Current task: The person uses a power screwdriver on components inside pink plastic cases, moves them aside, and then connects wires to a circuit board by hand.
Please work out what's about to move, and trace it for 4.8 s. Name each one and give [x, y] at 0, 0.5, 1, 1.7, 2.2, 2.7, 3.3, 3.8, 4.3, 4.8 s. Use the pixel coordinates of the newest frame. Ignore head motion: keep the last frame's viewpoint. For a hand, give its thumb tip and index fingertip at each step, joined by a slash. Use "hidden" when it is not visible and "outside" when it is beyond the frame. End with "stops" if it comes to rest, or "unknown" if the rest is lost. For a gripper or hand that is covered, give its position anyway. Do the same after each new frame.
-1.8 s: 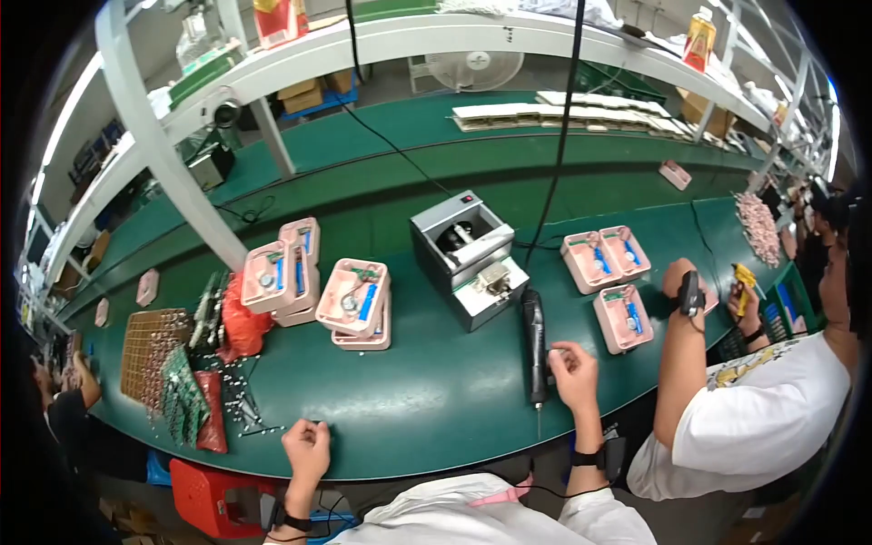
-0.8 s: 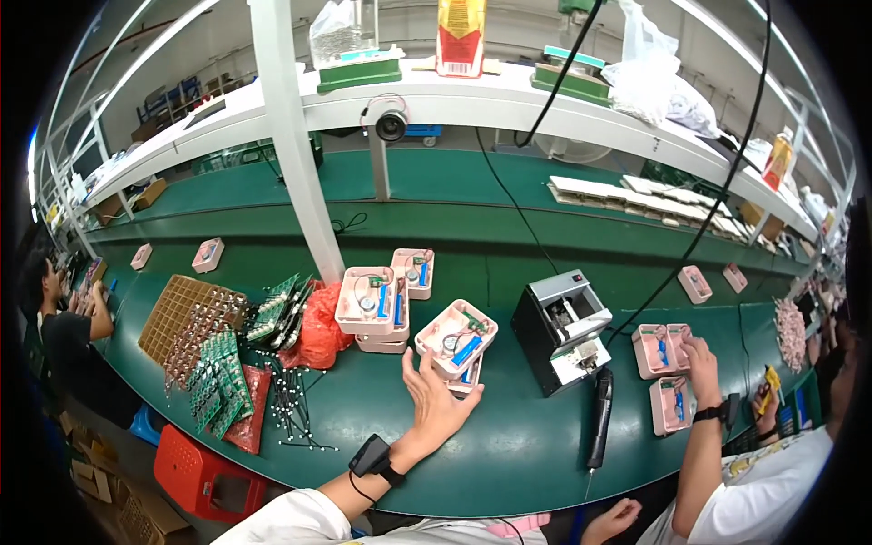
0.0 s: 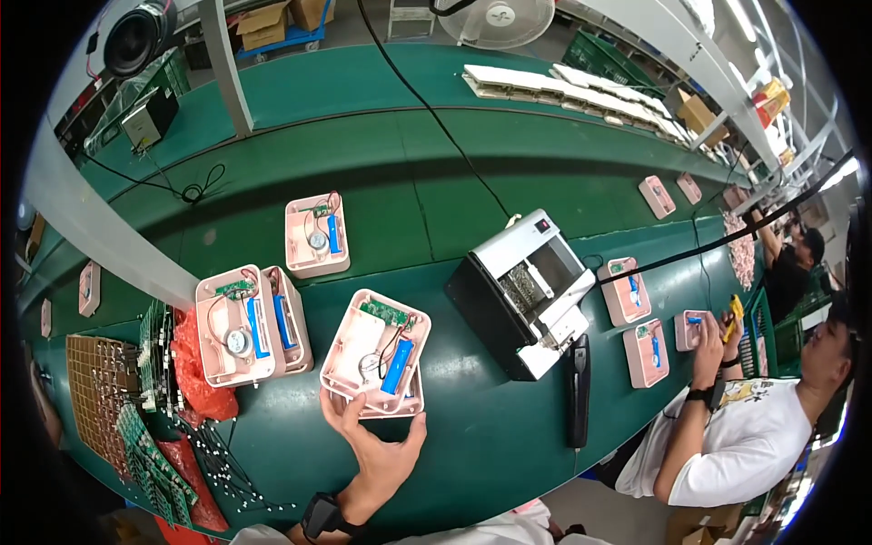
black power screwdriver: [579, 390] [579, 390] [576, 384] [693, 376] [691, 317] [724, 314] [707, 335] [648, 331] [662, 348] [616, 361]
black and silver screw feeder: [523, 293] [523, 293] [523, 293] [525, 280] [537, 272] stops
pink plastic case with electronics: [376, 349] [379, 367] [472, 434] [515, 467] stops
pink plastic case with electronics: [316, 233] [316, 233] [316, 233] [316, 233] [316, 233] [424, 240] [468, 364] [475, 410] [504, 415] [507, 412]
left hand: [414, 409]/[356, 383] [420, 387]/[344, 360] [468, 446]/[430, 388] [535, 294]/[473, 242] [419, 211]/[362, 182] [419, 260]/[355, 220] [447, 384]/[430, 305] [450, 438]/[451, 357] [484, 439]/[485, 363] [485, 440]/[486, 363]
right hand: [544, 495]/[546, 493] [570, 478]/[567, 477] [561, 393]/[588, 359] [694, 371]/[687, 321] [663, 298]/[668, 290] [723, 301]/[719, 283] [710, 320]/[699, 298] [611, 308]/[619, 301] [641, 332]/[641, 320] [559, 362]/[574, 342]

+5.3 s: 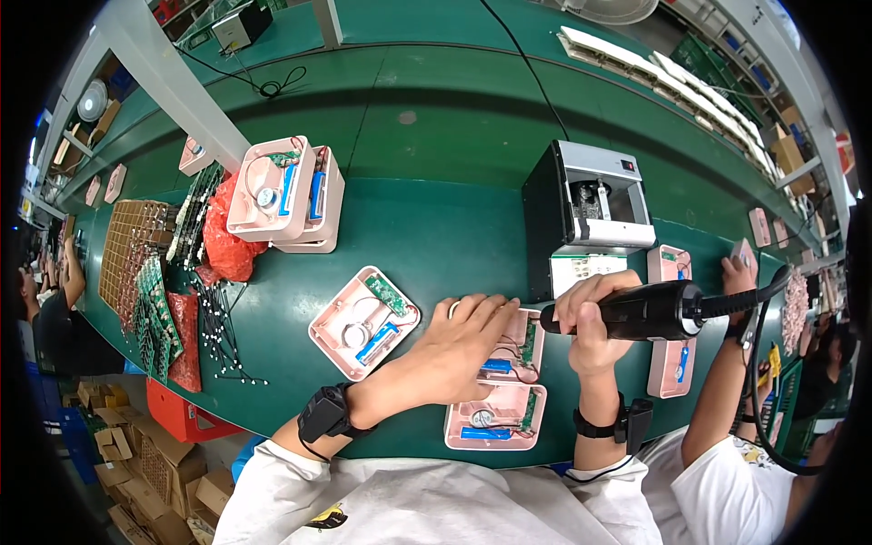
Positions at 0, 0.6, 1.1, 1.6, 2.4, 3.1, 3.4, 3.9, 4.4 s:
black power screwdriver: [627, 313] [703, 300] [613, 364] [603, 365] [705, 313] [618, 357] stops
pink plastic case with electronics: [497, 345] [489, 338] [481, 331] [482, 331] [482, 301] stops
right hand: [578, 300]/[595, 291] [676, 283]/[682, 283] [555, 366]/[580, 339] [542, 361]/[566, 339] [685, 291]/[689, 285] [558, 364]/[584, 336] stops

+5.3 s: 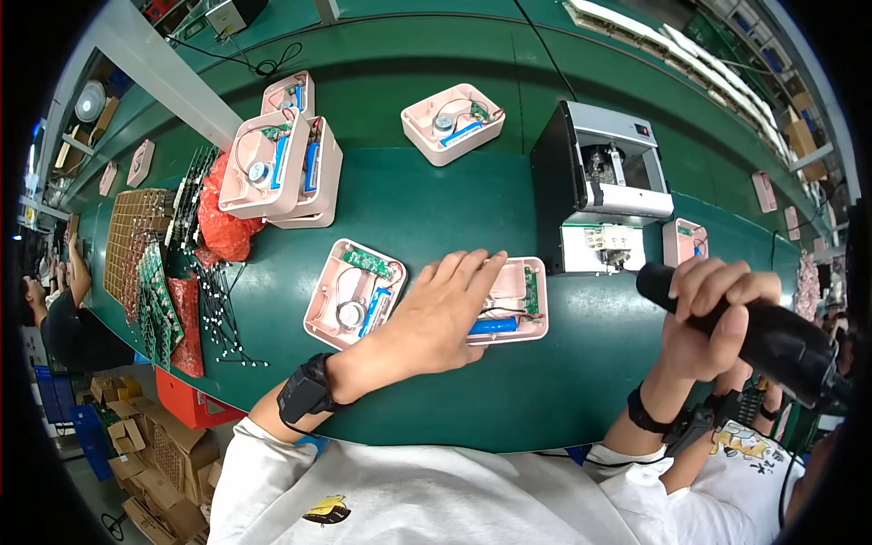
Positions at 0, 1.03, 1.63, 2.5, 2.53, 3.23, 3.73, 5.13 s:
black power screwdriver: [743, 330] [638, 328] [702, 340] [728, 278] [726, 281] [644, 306] [648, 311] [638, 302]
pink plastic case with electronics: [497, 300] [490, 291] [434, 173] [443, 84] stops
pink plastic case with electronics: [287, 98] [287, 98] [287, 98] [451, 179] [456, 216] [498, 333] [496, 332] [491, 328]
left hand: [477, 347]/[502, 259] [500, 336]/[502, 249] [424, 196]/[431, 132] [431, 230]/[420, 141] [437, 256]/[433, 165] [479, 368]/[506, 289] stops
right hand: [729, 309]/[727, 288] [577, 325]/[597, 303] [690, 341]/[692, 322] [712, 263]/[710, 264] [707, 259]/[706, 262] [580, 295]/[602, 286] stops

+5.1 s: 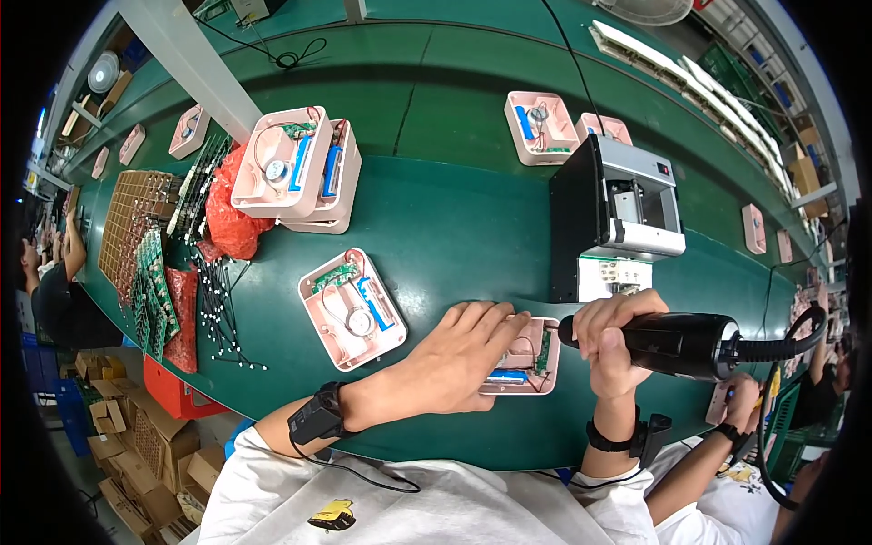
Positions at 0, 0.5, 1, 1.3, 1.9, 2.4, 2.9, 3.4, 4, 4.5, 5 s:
black power screwdriver: [654, 341] [666, 345] [725, 350] [668, 385] [653, 376] [680, 388] [737, 335] [673, 380] [659, 350] [661, 344] [647, 336]
pink plastic case with electronics: [352, 309] [352, 309] [352, 309] [352, 309] [352, 309] [352, 309] [366, 312] [502, 357] [507, 357] stops
pink plastic case with electronics: [512, 356] [517, 354] [521, 336] [519, 333] [517, 332] [504, 338] [589, 127] stops
left hand: [486, 388]/[524, 316] [508, 389]/[527, 312] [514, 371]/[521, 292] [513, 374]/[522, 292] [514, 373]/[524, 294] [493, 356]/[506, 283] [395, 336]/[368, 272] [520, 389]/[521, 320] [522, 366]/[512, 320] [511, 328]/[508, 321] [510, 333]/[511, 328]
right hand: [601, 331]/[617, 320] [634, 342]/[639, 335] [703, 339]/[699, 336] [624, 397]/[636, 367] [598, 375]/[614, 354] [645, 395]/[653, 371] [716, 306]/[708, 311] [608, 376]/[632, 358] [592, 341]/[616, 331] [601, 335]/[613, 324] [577, 324]/[595, 317]

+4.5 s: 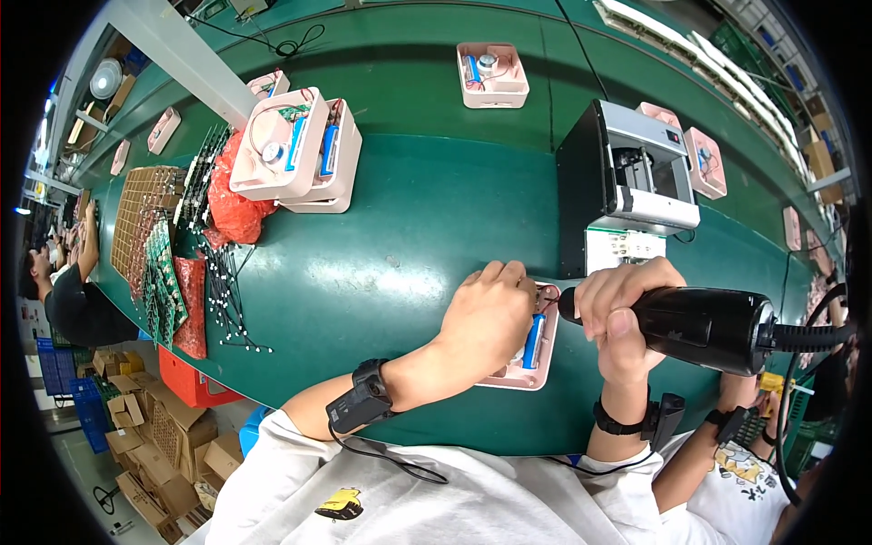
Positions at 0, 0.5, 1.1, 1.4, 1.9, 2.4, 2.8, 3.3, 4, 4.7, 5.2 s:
black power screwdriver: [673, 322] [658, 312] [756, 354] [752, 316] [677, 328] [664, 307] [769, 339] [760, 366] [652, 313] [646, 306] [753, 338]
pink plastic case with electronics: [514, 335] [516, 335] [527, 327] [528, 330] [533, 333] [526, 330] [423, 50] stops
pink plastic case with electronics: [279, 143] [279, 143] [279, 143] [279, 143] [279, 143] [279, 143] [279, 143] [425, 191] [472, 263] [510, 325] [515, 324]
left hand: [519, 306]/[516, 299] [518, 311]/[519, 306] [527, 355]/[540, 280] [523, 367]/[543, 286] [532, 372]/[549, 293] [524, 368]/[544, 291] [353, 138]/[298, 86] [414, 241]/[405, 132] unknown
right hand: [606, 310]/[620, 299] [580, 297]/[602, 292] [715, 329]/[711, 314] [710, 290]/[716, 291] [602, 306]/[623, 306] [597, 294]/[615, 296] [759, 322]/[748, 315] [738, 345]/[728, 338] [577, 292]/[597, 290] [571, 291]/[594, 288] [738, 317]/[730, 309]

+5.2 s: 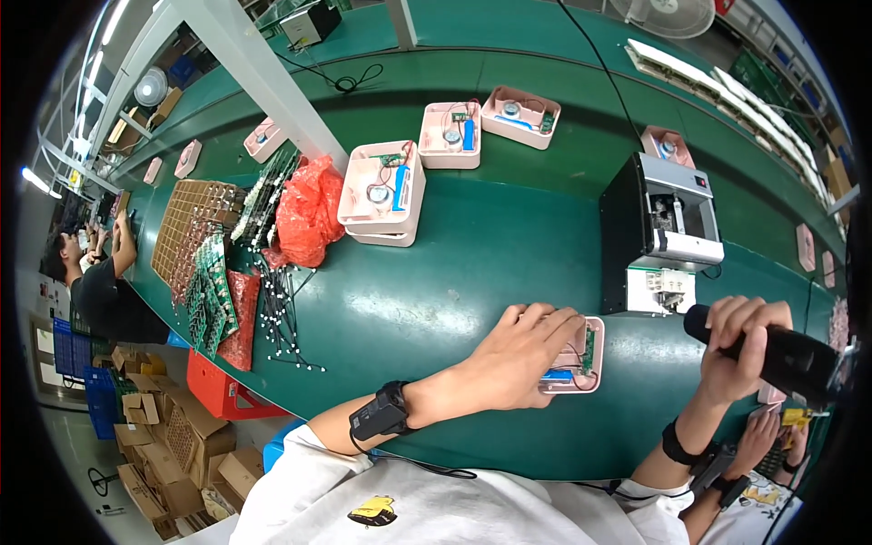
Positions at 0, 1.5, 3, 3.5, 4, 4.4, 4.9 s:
black power screwdriver: [766, 349] [689, 390] [796, 292] [731, 317] [747, 306] [760, 308] [769, 334]
pink plastic case with electronics: [451, 134] [451, 134] [451, 134] [560, 143] [530, 193] [567, 438] [572, 432]
left hand: [542, 387]/[576, 321] [544, 387]/[581, 315] [573, 316]/[571, 244] [565, 170]/[523, 118] [509, 231]/[485, 152] [486, 455]/[556, 408] [529, 454]/[579, 403]
right hand: [752, 331]/[746, 327] [630, 391]/[646, 373] [808, 317]/[795, 291] [682, 289]/[701, 299] [702, 280]/[713, 288] [716, 278]/[721, 287] [756, 313]/[748, 314]

